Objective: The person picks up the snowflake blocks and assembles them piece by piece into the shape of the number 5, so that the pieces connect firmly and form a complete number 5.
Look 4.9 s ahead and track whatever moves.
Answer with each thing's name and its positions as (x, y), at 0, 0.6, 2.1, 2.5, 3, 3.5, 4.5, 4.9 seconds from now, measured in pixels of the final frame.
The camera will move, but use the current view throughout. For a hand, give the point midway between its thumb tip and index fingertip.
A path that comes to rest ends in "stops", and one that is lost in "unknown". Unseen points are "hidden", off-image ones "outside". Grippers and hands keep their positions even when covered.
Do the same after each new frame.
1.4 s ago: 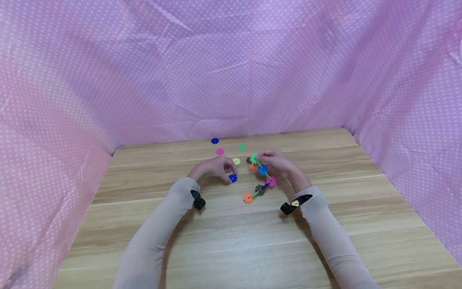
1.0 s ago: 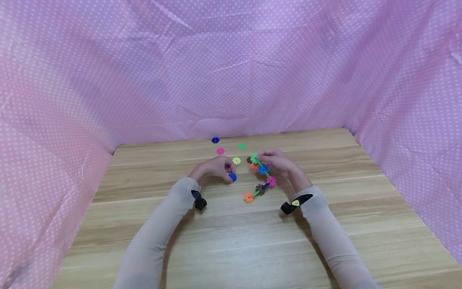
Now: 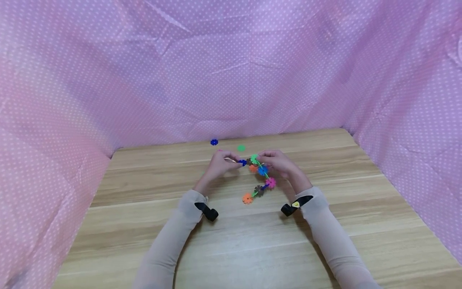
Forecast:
dark blue snowflake block: (243, 162) (249, 161) (250, 161) stops

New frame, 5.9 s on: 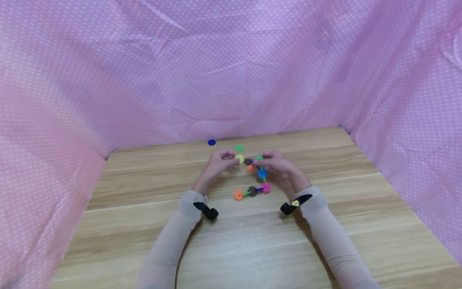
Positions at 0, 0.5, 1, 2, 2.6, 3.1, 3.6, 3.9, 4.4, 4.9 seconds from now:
yellow snowflake block: (240, 159) (241, 161) (242, 161) (242, 162) (243, 163) (246, 163) (251, 163) (254, 163) stops
left hand: (238, 159) (239, 160) (240, 162) (241, 162) (241, 162) (242, 162) (236, 155) (246, 165) (251, 169) (250, 172)

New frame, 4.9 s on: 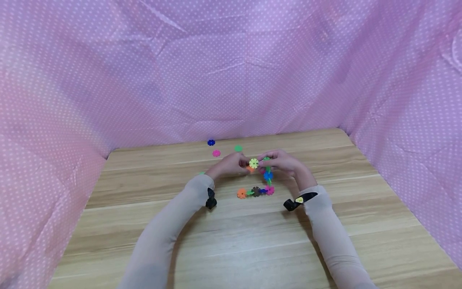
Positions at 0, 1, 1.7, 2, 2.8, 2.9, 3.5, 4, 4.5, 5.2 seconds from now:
orange snowflake block: (250, 169) (245, 168) (243, 157) (244, 159) (242, 161) (242, 161) (244, 162) (244, 161) hidden hidden
left hand: (249, 172) (243, 169) (241, 158) (241, 159) (242, 163) (242, 163) (243, 161) stops

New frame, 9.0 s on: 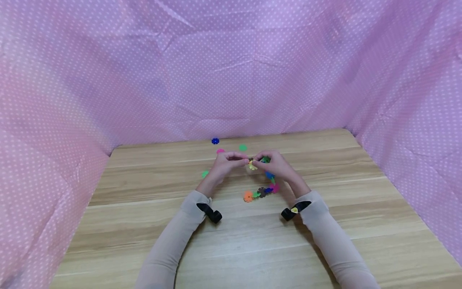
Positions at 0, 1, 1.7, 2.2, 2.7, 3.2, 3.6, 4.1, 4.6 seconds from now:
multicolored snowflake block assembly: (270, 175) (271, 174) (271, 174) (269, 175) (265, 175) (246, 181) (245, 183) (243, 189) (243, 190)
dark blue snowflake block: hidden hidden hidden hidden hidden (251, 166) (252, 168) (252, 176) (251, 177)
right hand: (252, 164) (252, 162) (252, 161) (253, 161) (254, 156) (250, 161) (263, 164) (267, 170) (266, 172)

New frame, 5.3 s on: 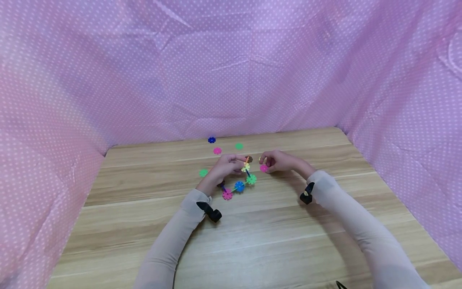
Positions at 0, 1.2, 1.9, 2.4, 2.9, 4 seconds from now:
pink snowflake block: (263, 169) (263, 160) (252, 152) (250, 152) stops
right hand: (263, 170) (262, 159) (251, 150) (249, 151) stops

